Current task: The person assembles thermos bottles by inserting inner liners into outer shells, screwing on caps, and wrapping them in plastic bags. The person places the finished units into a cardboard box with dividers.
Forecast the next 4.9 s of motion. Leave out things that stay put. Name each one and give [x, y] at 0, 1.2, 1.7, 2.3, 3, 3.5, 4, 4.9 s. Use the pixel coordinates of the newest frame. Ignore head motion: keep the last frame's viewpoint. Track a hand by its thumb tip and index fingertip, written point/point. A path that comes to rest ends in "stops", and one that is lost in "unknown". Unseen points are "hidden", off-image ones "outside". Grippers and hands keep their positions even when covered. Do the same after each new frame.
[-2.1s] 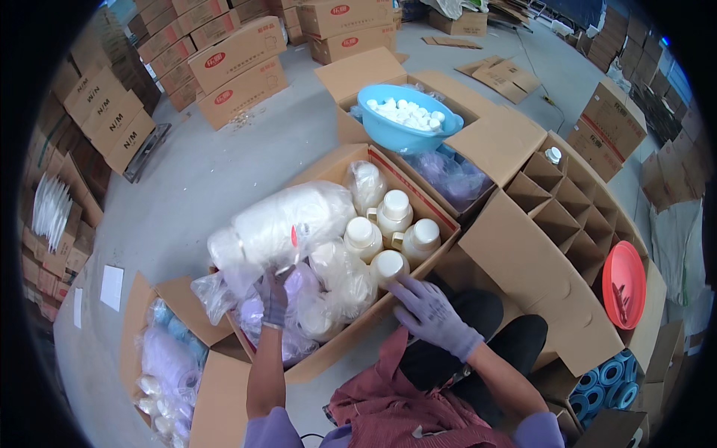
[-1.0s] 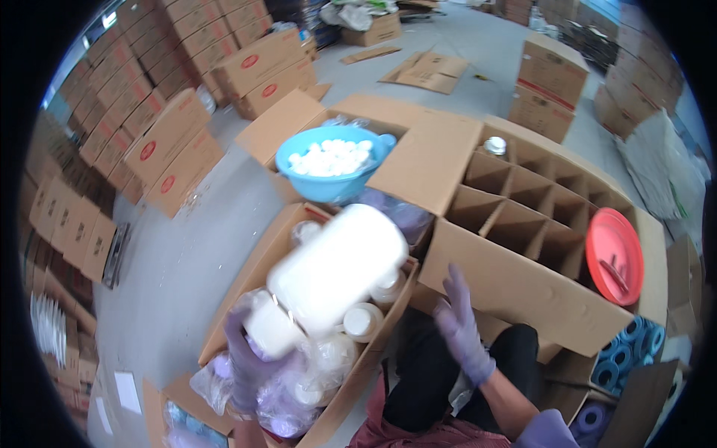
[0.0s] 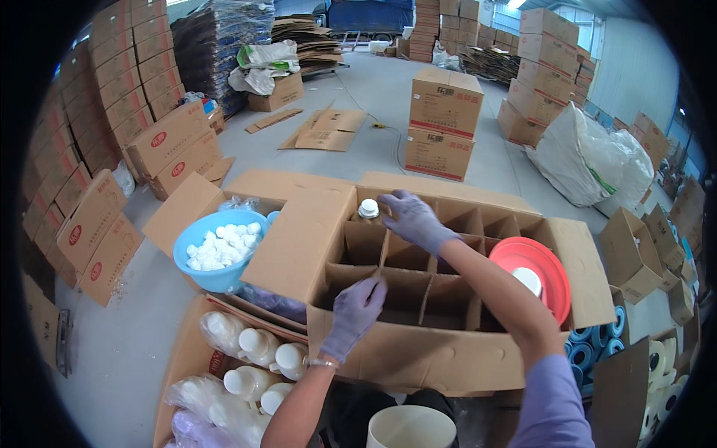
cream thermos shell with handle: [411, 430] outside outside outside outside outside outside outside
glass liner with white stopper: [367, 213] [323, 420] outside outside hidden hidden outside hidden
cream base ring: hidden hidden hidden hidden hidden [549, 396] [462, 389] outside
left hand: [384, 285]/[383, 281] [328, 443]/[314, 402] outside/[336, 444] outside/[319, 432] [383, 420]/[369, 408] [493, 398]/[506, 376] [447, 436]/[455, 394] [388, 428]/[388, 406]
right hand: [382, 217]/[381, 201] outside outside outside unknown

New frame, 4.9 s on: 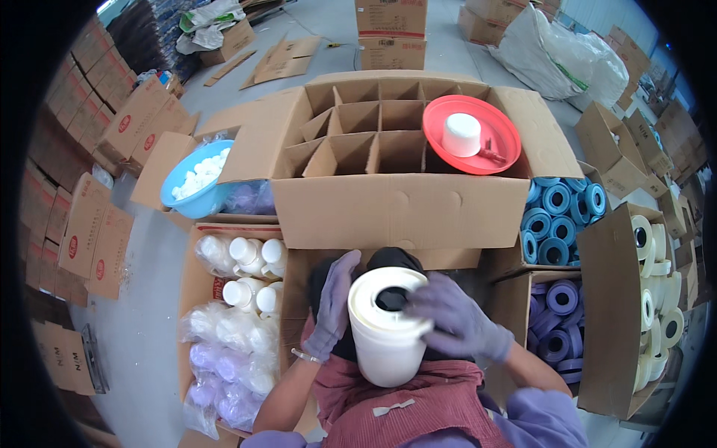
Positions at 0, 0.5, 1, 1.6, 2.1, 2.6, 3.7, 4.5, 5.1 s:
cream thermos shell with handle: [389, 338] [422, 365] [427, 327] [426, 295] [426, 294] [402, 322] [371, 344] [312, 224] [388, 338]
white thermos cup cap: [462, 134] [462, 134] [462, 134] [462, 134] [462, 134] [462, 134] [462, 134] [419, 222] [366, 278]
cream base ring: [391, 300] [476, 357] [486, 312] [480, 286] [480, 265] [425, 270] [377, 291] [233, 227] hidden
left hand: [361, 284]/[359, 261] [390, 352]/[390, 335] [396, 309]/[404, 301] [390, 298]/[403, 285] [366, 283]/[373, 277] [361, 338]/[350, 310] [333, 332]/[342, 334] [296, 265]/[314, 285] [288, 301]/[295, 289]
right hand: [425, 337]/[409, 310] [476, 333]/[473, 324] [494, 294]/[478, 278] [480, 247]/[460, 247] [478, 266]/[459, 228] [417, 279]/[393, 254] [360, 271]/[345, 269] [408, 241]/[424, 192] [367, 257]/[363, 256]

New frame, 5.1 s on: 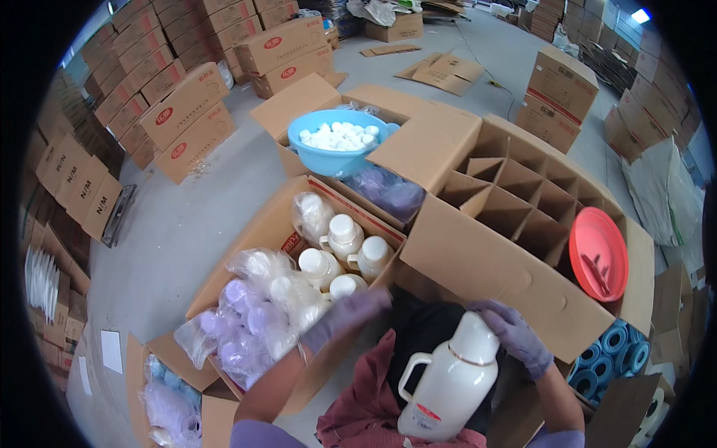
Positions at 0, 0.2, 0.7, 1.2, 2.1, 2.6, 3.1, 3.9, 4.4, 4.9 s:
cream thermos shell with handle: [450, 392] [457, 378] [441, 385] [441, 385] [441, 385] [334, 348] [294, 248] hidden hidden hidden
white thermos cup cap: [475, 337] [479, 328] [469, 336] [469, 336] [469, 336] [275, 306] hidden hidden hidden hidden
clear plastic bag: [311, 213] [307, 212] [322, 156] [369, 180] [438, 360] [347, 351] [289, 243] hidden hidden hidden
red plastic basin: [599, 254] [599, 254] [599, 254] [599, 254] [599, 254] [599, 254] [632, 281] [585, 389] [594, 393] [594, 393]
cardboard box with dividers: [527, 218] [527, 218] [527, 218] [527, 218] [527, 218] [527, 218] [527, 218] [531, 234] [535, 203] [517, 182]
left hand: [372, 305]/[382, 297] [321, 233]/[321, 227] [270, 146]/[296, 126] [428, 248]/[412, 203] [356, 411]/[362, 406] [299, 363]/[305, 356] [287, 261]/[282, 253] [436, 232]/[438, 207] [563, 135]/[546, 125] [534, 239]/[556, 225]
right hand: [482, 318]/[472, 311] [503, 306]/[486, 305] [472, 282]/[468, 257] [440, 225]/[441, 224] [441, 442]/[444, 435] [539, 338]/[551, 310] [601, 327]/[608, 303] [534, 405]/[555, 395] [542, 294]/[525, 281] [498, 272]/[545, 250]

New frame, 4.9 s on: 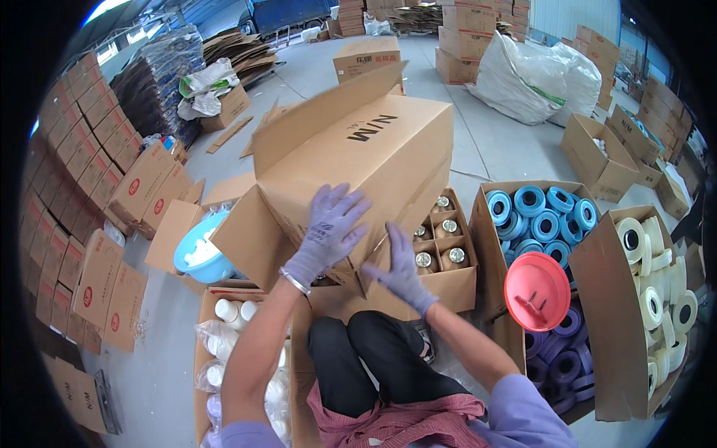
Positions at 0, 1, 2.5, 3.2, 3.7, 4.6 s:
cardboard box with dividers: [353, 185] [357, 184] [361, 184] [381, 194] [400, 227] [388, 226]
white foam sheet: hidden hidden [407, 143] [472, 158] [552, 210] [471, 144]
left hand: [359, 227]/[367, 204] [358, 232]/[359, 195] [301, 147]/[306, 147] [379, 168]/[363, 149] [371, 272]/[354, 254] [341, 239]/[342, 233]
right hand: [363, 268]/[390, 223] [455, 215]/[428, 208] [340, 181]/[344, 156] [511, 199]/[508, 201] [632, 205]/[635, 190] [518, 280]/[509, 270]

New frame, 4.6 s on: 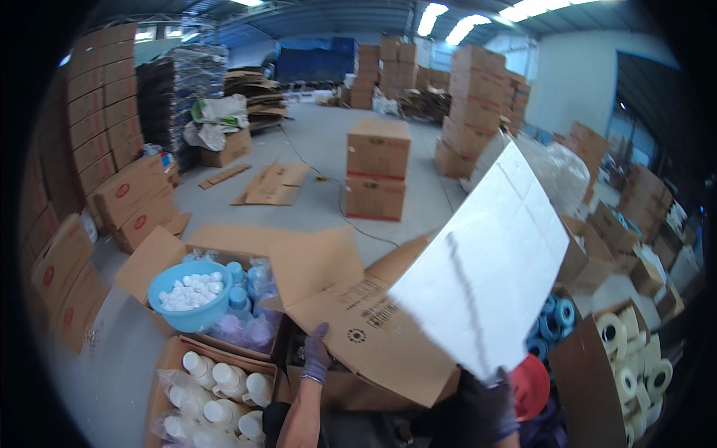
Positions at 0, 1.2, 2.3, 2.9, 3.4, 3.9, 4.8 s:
cardboard box with dividers: [364, 314] [273, 188] stops
white foam sheet: [487, 263] [288, 249] [124, 390] stops
blue basin of white stoppers: [192, 295] [192, 295] [187, 301] [285, 351] [393, 393] [387, 402] [202, 373]
left hand: [325, 325]/[325, 318] [259, 318]/[261, 299] [173, 317]/[168, 317] [215, 358]/[223, 360] [319, 374]/[330, 371] [319, 389]/[326, 383] outside/[165, 428]
right hand: [499, 374]/[489, 366] [339, 301]/[333, 302] [387, 393]/[386, 393] [372, 312]/[373, 301] [451, 357]/[442, 350] [449, 372]/[440, 365] [406, 351]/[405, 343]

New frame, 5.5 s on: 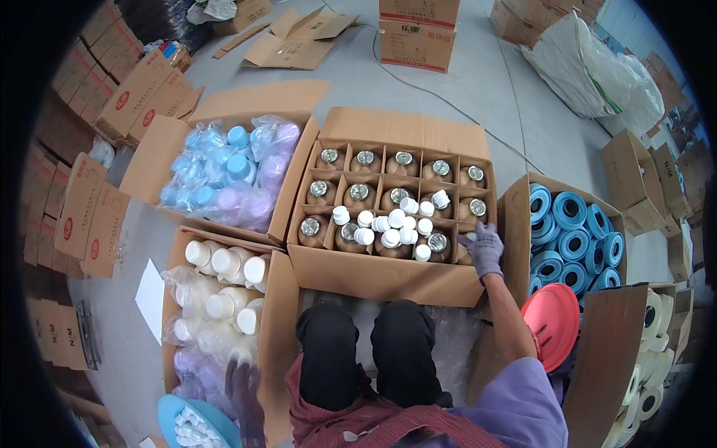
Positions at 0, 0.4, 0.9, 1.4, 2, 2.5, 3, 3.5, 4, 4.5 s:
white stopper: [364, 236] [356, 243] hidden hidden hidden [301, 227] stops
white stopper: [422, 253] [422, 253] [413, 252] [475, 200] [472, 205] stops
white stopper: [341, 215] [341, 215] [341, 215] [341, 215] [335, 219] [314, 191] stops
white stopper: [440, 199] [440, 199] [440, 199] [440, 199] [440, 199] [425, 208] [427, 210] [432, 207] [432, 207] hidden
white stopper: [426, 208] [426, 208] [426, 208] [426, 208] [426, 208] [426, 208] [416, 211] [466, 165] [463, 167] [460, 168]
white stopper: [365, 218] [365, 218] [365, 218] [365, 218] [365, 218] [365, 218] [360, 202] [356, 188] [355, 204] [344, 201]
left hand: [244, 372]/[243, 362] [358, 255]/[353, 233] [306, 239]/[295, 227] [316, 248]/[307, 229] [326, 236]/[333, 223] [315, 200]/[305, 184] [365, 204]/[363, 186] [357, 195]/[354, 183] [362, 207]/[355, 198] [352, 238]/[353, 212]
right hand: [461, 237]/[477, 226] [456, 241]/[463, 231] [411, 265]/[418, 249] [466, 206]/[482, 200] [456, 203]/[459, 191] [418, 220]/[418, 202] [412, 215]/[415, 204] [458, 172]/[473, 162] [460, 169]/[465, 165] [405, 195]/[412, 183]

